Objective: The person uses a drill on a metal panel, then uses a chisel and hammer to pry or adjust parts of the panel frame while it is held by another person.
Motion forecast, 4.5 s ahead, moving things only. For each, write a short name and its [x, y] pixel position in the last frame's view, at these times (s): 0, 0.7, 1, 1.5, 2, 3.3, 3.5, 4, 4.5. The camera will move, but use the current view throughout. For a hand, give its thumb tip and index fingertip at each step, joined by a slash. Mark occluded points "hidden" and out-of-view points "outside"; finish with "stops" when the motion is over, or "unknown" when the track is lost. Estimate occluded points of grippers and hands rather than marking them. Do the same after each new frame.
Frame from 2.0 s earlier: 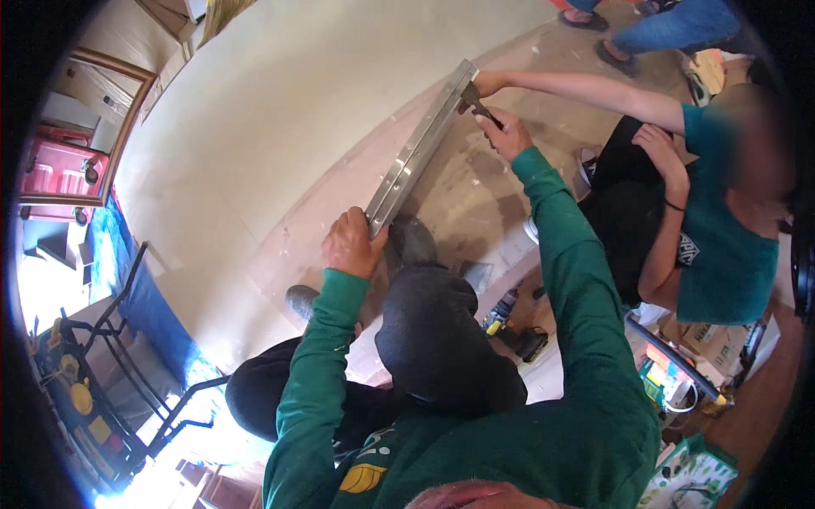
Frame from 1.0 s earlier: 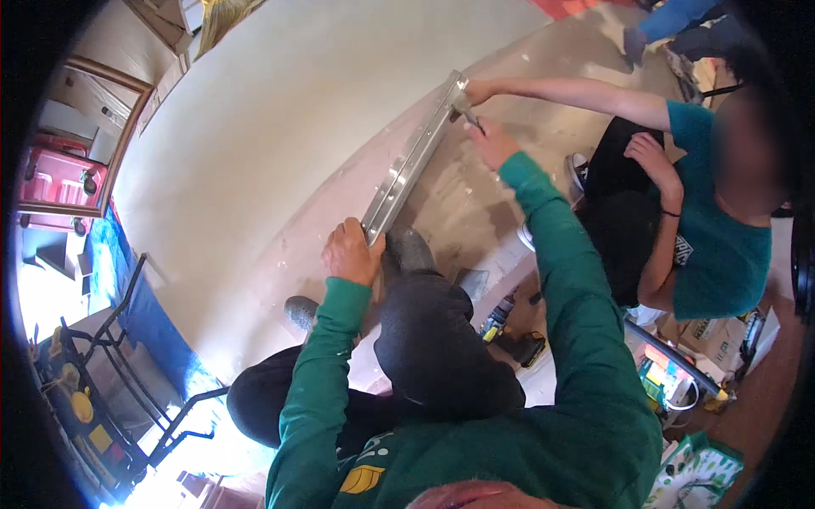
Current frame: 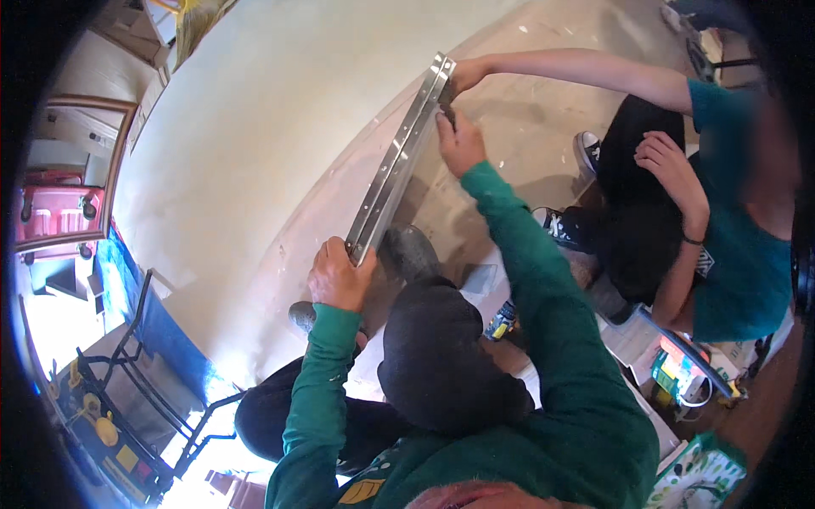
long metal piano hinge: [397, 155] [395, 154] [396, 153] [404, 155] [414, 154] [413, 156] [414, 155] [415, 156] [409, 158]
flat metal chisel: [451, 120] [451, 107] [455, 94] [460, 95] [477, 92] [469, 112] [470, 115] [464, 120] [482, 124]
left hand: [369, 253]/[345, 256] [372, 247]/[347, 247] [373, 238]/[349, 237] [384, 242]/[358, 241] [393, 238]/[367, 237] [393, 245]/[367, 247] [395, 246]/[366, 247] [390, 248]/[362, 250] [385, 250]/[360, 249]
right hand: [439, 121]/[443, 123] [443, 113]/[455, 119] [452, 107]/[466, 105] [452, 108]/[466, 110] [469, 99]/[485, 105] [457, 111]/[470, 119] [460, 116]/[472, 125] [454, 114]/[457, 115] [477, 128]/[477, 139]

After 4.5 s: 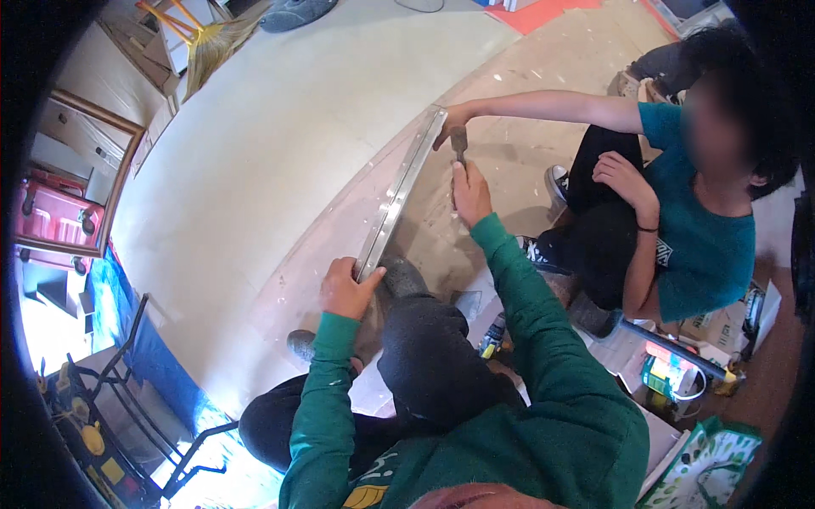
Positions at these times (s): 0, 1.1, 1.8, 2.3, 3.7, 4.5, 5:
long metal piano hinge: [399, 193] [397, 194] [395, 195] [395, 203] [215, 353] [238, 343] [231, 331]
flat metal chisel: [461, 163] [445, 156] [467, 210] [417, 272] [419, 342] [253, 333] [260, 325]
white cabinet panel: [405, 197] [402, 197] [403, 198] [402, 212] [343, 373] stops
left hand: [379, 275]/[356, 275] [377, 276]/[355, 281] [375, 286]/[354, 273] [369, 292]/[352, 291] [224, 366]/[221, 333] [266, 366]/[279, 350] [257, 364]/[281, 349]
right hand: [457, 166]/[457, 176] [436, 157]/[441, 162] [456, 212]/[455, 222] [413, 280]/[420, 276] [391, 356]/[397, 349] [236, 354]/[248, 340] [241, 341]/[241, 322]

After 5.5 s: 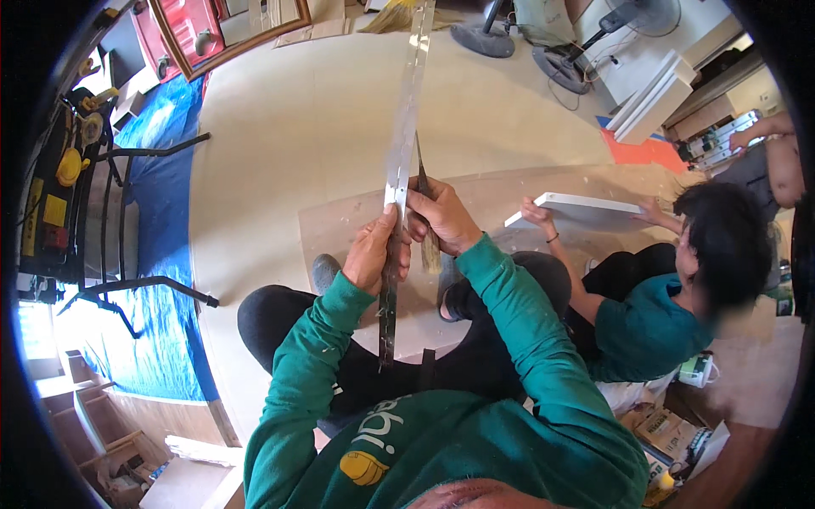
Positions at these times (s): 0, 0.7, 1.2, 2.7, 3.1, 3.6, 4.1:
long metal piano hinge: [399, 172] [399, 192] [404, 142] [380, 233] [382, 239] [389, 257] [359, 251]
flat metal chisel: [425, 197] [433, 199] [440, 208] [420, 290] [417, 297] [413, 282] [384, 292]
left hand: [387, 208]/[404, 239] [385, 209]/[407, 240] [388, 205]/[407, 233] [371, 202]/[384, 209] [373, 204]/[386, 210] [376, 202]/[389, 206] [350, 208]/[365, 212]
right hand: [406, 191]/[397, 195] [412, 200]/[413, 201] [419, 207]/[416, 208] [394, 309]/[402, 287] [409, 284]/[394, 282] [406, 297]/[390, 289] [372, 304]/[362, 302]

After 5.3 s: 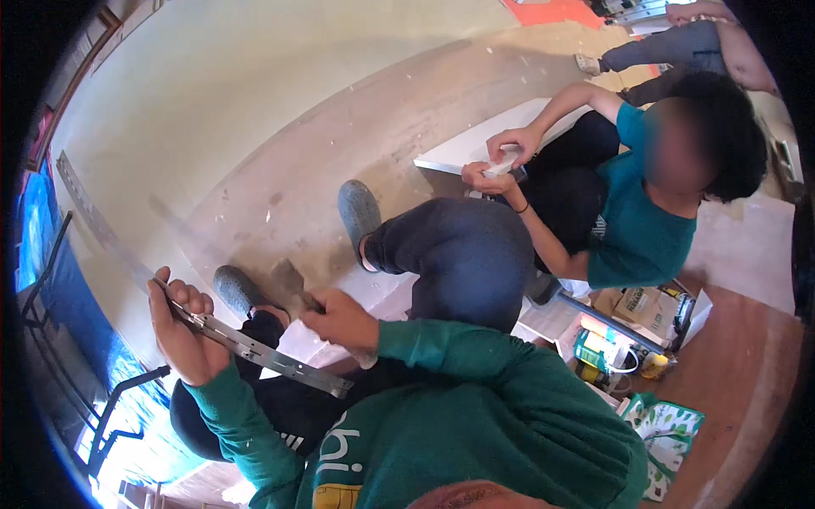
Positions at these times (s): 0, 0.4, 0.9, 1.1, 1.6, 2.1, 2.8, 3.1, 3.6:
long metal piano hinge: [182, 309] [197, 306] [199, 299] [197, 297] [192, 330] [210, 330] [216, 321] [205, 305] [157, 228]
flat metal chisel: [316, 308] [508, 347] [463, 345] [399, 351] [364, 363] [382, 375] [385, 373] [371, 353] [301, 215]
left hand: [150, 287]/[167, 270] [139, 281]/[151, 262] [138, 288]/[152, 266] [140, 285]/[155, 262] [139, 294]/[152, 270] [148, 281]/[162, 271] [157, 280]/[173, 267] [152, 286]/[170, 275] [203, 289]/[241, 263]
right hand: [300, 315]/[306, 320] [483, 372]/[481, 368] [433, 354]/[424, 341] [365, 373]/[361, 344] [346, 385]/[347, 373] [373, 365]/[360, 377] [374, 382]/[368, 385] [353, 363]/[355, 360] [236, 244]/[240, 191]

